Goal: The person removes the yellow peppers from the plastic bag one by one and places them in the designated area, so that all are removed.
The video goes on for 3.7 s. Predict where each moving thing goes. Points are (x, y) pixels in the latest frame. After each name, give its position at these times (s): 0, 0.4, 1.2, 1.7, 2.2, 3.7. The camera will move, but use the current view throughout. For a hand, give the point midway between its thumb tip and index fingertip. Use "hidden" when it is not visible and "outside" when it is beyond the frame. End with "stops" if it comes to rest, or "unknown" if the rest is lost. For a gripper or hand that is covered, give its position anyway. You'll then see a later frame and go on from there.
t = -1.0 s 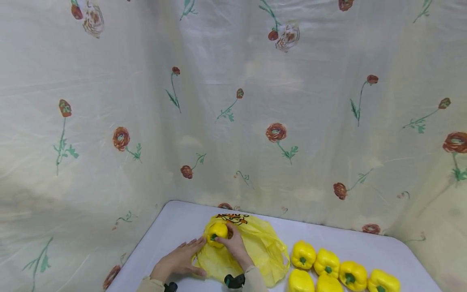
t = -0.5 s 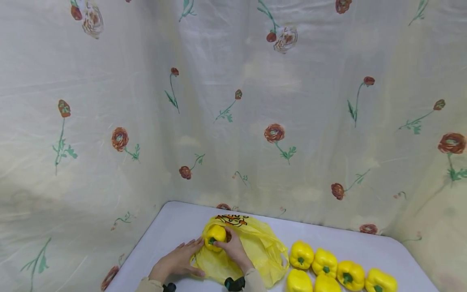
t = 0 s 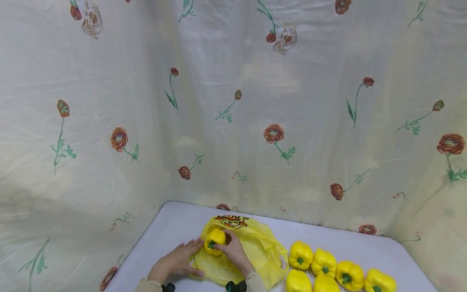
yellow bell pepper: (215, 242) (217, 244) (218, 236) (222, 238) (226, 240) (272, 263)
right hand: (224, 232) (225, 233) (227, 228) (230, 230) (233, 231) (275, 251)

